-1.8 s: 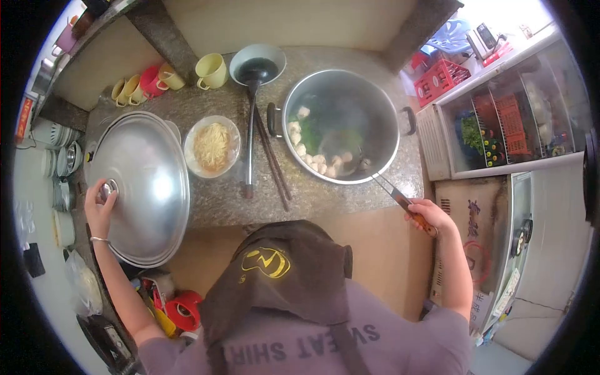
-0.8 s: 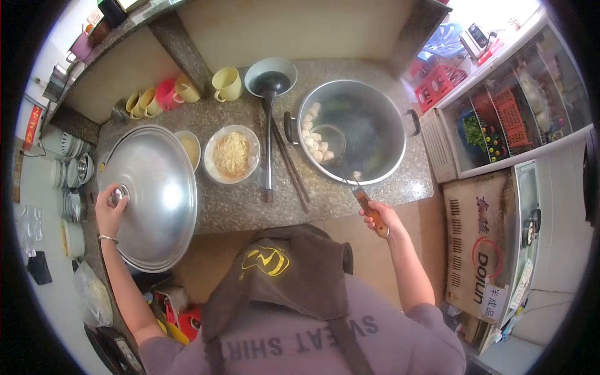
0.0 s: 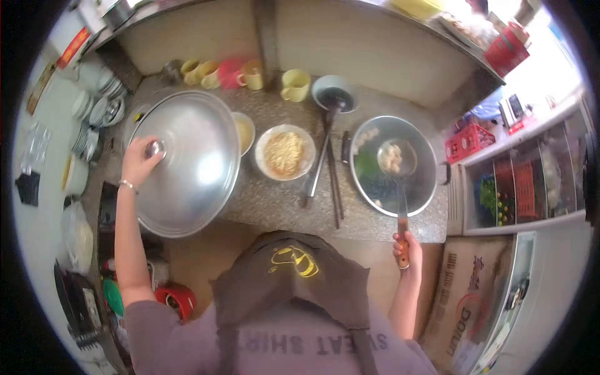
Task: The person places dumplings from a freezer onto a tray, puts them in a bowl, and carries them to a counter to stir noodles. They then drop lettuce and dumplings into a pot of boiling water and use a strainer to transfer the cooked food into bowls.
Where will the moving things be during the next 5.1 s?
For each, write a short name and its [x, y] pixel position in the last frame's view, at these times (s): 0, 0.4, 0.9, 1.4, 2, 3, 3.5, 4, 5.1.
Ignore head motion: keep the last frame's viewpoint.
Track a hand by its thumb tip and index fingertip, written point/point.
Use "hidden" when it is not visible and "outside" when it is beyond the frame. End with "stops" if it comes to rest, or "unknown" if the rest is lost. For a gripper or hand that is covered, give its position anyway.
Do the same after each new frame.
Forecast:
large metal pot lid: [183, 163] [169, 173] [169, 174] [178, 173] [187, 176] [189, 174] [152, 195] [150, 192] [197, 182]
wire strainer with wooden handle: [401, 192] [391, 181] [325, 173] [388, 167] [395, 194] [414, 191] [298, 162] [267, 134] [394, 197]
scoop of dumplings: [391, 158] [378, 143] [279, 159] stops
scoop of dumplings: [364, 139] [364, 139] [364, 139] [364, 139] [377, 157] [399, 160] [278, 115] [229, 133] [229, 133]
left hand: [159, 155]/[155, 141] [147, 165]/[144, 151] [147, 167]/[145, 153] [153, 167]/[151, 152] [160, 171]/[158, 156] [158, 171]/[154, 155] [135, 190]/[131, 176] [134, 188]/[132, 173] [168, 179]/[167, 161]
right hand: [407, 233]/[403, 230] [395, 234]/[391, 228] [344, 237]/[351, 215] [393, 173]/[390, 175] [411, 226]/[405, 224] [426, 230]/[423, 230] [334, 214]/[329, 201] [286, 207]/[295, 182] [413, 226]/[405, 224]

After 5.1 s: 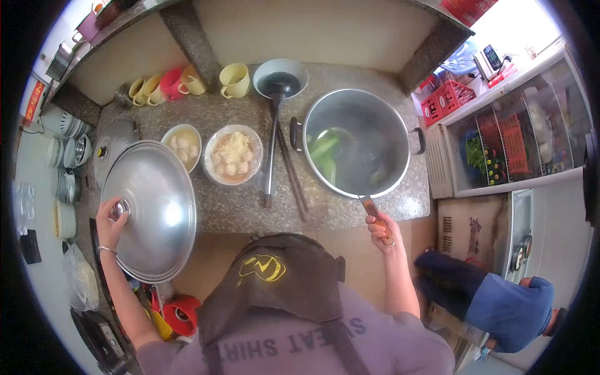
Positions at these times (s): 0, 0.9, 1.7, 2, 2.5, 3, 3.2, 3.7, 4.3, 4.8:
large metal pot lid: [149, 211] [142, 209] [128, 210] [123, 219] [114, 241] [119, 238] [125, 233] [139, 217] [142, 208] [122, 232]
wire strainer with wooden handle: [354, 183] [356, 189] [364, 175] [331, 164] [200, 169] [220, 131] [348, 140] [367, 199] [380, 171] [329, 156]
large green lettuce leaf: [325, 152] [330, 152] [341, 129] [298, 96] [173, 147] [182, 158] stops
small green lettuce leaf: hidden hidden [317, 168] [317, 168] [317, 168] [317, 168] [317, 168] [317, 168] [348, 113] [261, 110]
left hand: [124, 216]/[119, 200] [119, 214]/[115, 200] [109, 213]/[105, 199] [105, 222]/[100, 209] [101, 243]/[96, 232] [104, 243]/[99, 231] [106, 240]/[101, 226] [115, 223]/[109, 209] [118, 213]/[112, 198] [105, 237]/[98, 224]
right hand: [381, 212]/[372, 210] [382, 228]/[373, 224] [384, 224]/[371, 215] [356, 226]/[342, 216] [217, 219]/[217, 202] [236, 211]/[243, 183] [333, 198]/[346, 181] [385, 219]/[381, 217] [404, 222]/[393, 215] [363, 218]/[351, 215]

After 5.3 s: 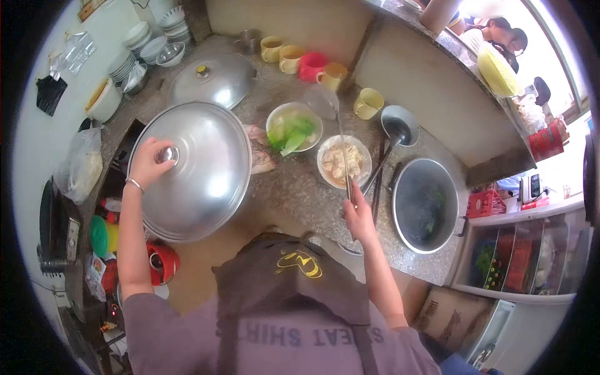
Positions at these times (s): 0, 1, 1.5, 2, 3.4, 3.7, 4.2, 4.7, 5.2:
large metal pot lid: [190, 172] [224, 159] [216, 166] [199, 156] [218, 87] stops
wire strainer with wooden handle: [341, 141] [392, 157] [390, 161] stops
squeeze bottle of brown sauce: [439, 13] [439, 13] [439, 13] [458, 9] [369, 204] [364, 188] [374, 207] [444, 110] [466, 15]
left hand: [171, 163]/[170, 147] [204, 154]/[204, 137] [199, 162]/[197, 145] [182, 144]/[179, 132] [214, 74]/[208, 65] [211, 80]/[206, 70] [207, 103]/[201, 94] [220, 168]/[215, 164] [216, 187]/[209, 181]
right hand: [348, 202]/[355, 183] [377, 198]/[394, 187] [445, 73]/[472, 71] outside/[472, 4] [369, 213]/[379, 186] [361, 196]/[371, 173] [368, 211]/[384, 189] [433, 113]/[462, 94] [457, 9]/[491, 19]

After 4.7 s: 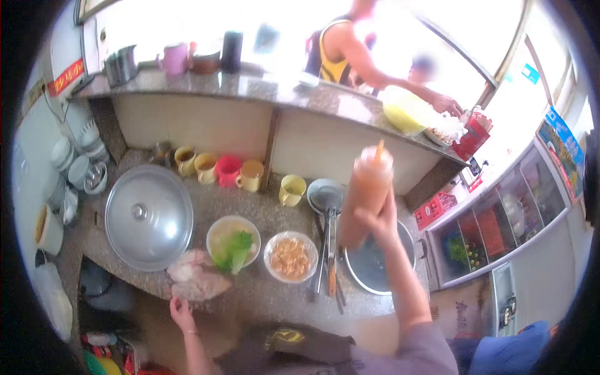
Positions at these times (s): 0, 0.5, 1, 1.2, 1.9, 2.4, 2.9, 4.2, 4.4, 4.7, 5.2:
squeeze bottle of brown sauce: [366, 197] [364, 74] [360, 79] stops
yellow plastic basket: [408, 112] [408, 112] [408, 112] [408, 112] [400, 245] [422, 223] [402, 114] stops
pair of long dark chopsticks: [337, 277] [337, 277] [337, 277] [337, 277] [337, 277] [337, 277] [337, 277] [337, 278] [335, 313] [287, 318] [325, 306]
left hand: [183, 300]/[176, 296] [188, 319]/[179, 314] [219, 298]/[215, 292] [247, 283]/[242, 274] [239, 301]/[235, 296] [250, 300]/[246, 294] [239, 325]/[233, 319] [239, 319]/[238, 313] [263, 327]/[267, 319] [290, 301]/[312, 303] [256, 335]/[265, 332]
right hand: [356, 212]/[379, 174] [356, 75]/[391, 67] [398, 210]/[403, 200] [422, 131]/[434, 116] [415, 255]/[418, 250] [438, 241]/[435, 238] [414, 131]/[418, 121] [337, 314]/[342, 311] [323, 344]/[326, 340] [320, 348]/[315, 335] [310, 305]/[314, 311]

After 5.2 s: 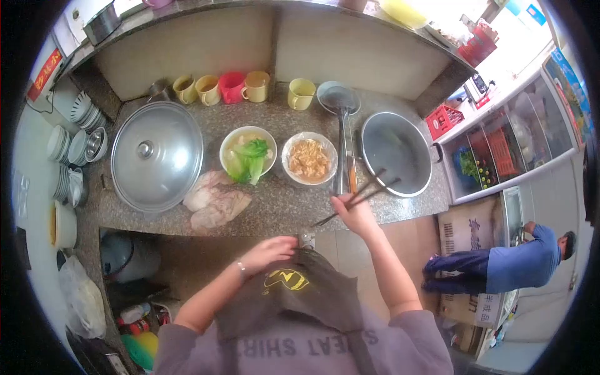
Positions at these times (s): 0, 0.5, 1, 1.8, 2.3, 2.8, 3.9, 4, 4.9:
squeeze bottle of brown sauce: [353, 5] [353, 5] hidden hidden hidden hidden outside [389, 15] [363, 188]
pair of long dark chopsticks: [356, 199] [367, 191] [361, 189] [384, 175] [383, 178] [402, 199] [337, 140] stops
portion of noodles: [308, 158] [308, 158] [307, 160] [316, 146] [308, 159] stops
left hand: [287, 245]/[295, 241] [261, 247]/[264, 243] [254, 244]/[257, 241] [256, 247]/[259, 243] [254, 252]/[257, 248] [252, 252]/[255, 249] [267, 241]/[269, 239] [265, 240]/[267, 238] [232, 245]/[236, 243]
right hand: [341, 198]/[346, 206] [344, 180]/[344, 183] [358, 176]/[351, 179] [396, 167]/[385, 166] [367, 163]/[362, 168] [401, 190]/[395, 191] outside [382, 20]/outside [360, 197]/[355, 166]

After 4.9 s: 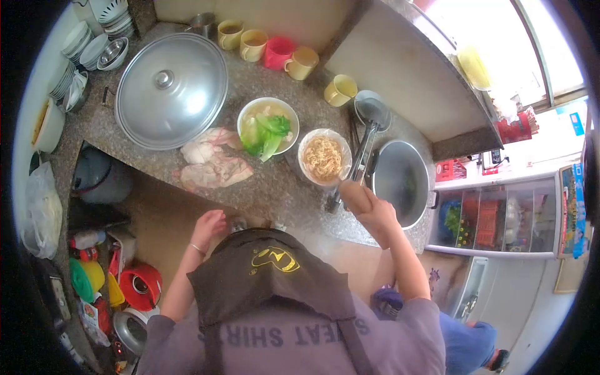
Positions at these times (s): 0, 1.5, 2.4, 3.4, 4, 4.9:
wire strainer with wooden handle: [366, 150] [366, 150] [418, 211] [403, 215] [424, 220] [422, 219]
squeeze bottle of brown sauce: [364, 206] [429, 29] hidden hidden hidden hidden
green lettuce leaf: [417, 183] [417, 183] [417, 183] [417, 183] [435, 198] [437, 197]
left hand: [218, 214]/[222, 212] [215, 222]/[219, 220] [322, 223]/[317, 220] [311, 247]/[307, 244] [316, 242]/[312, 240] [336, 231]/[333, 227]
right hand: [360, 215]/[368, 184] [396, 137]/[398, 134] [416, 229]/[418, 226] [411, 224]/[409, 226] [436, 243]/[431, 243] [438, 244]/[431, 243]

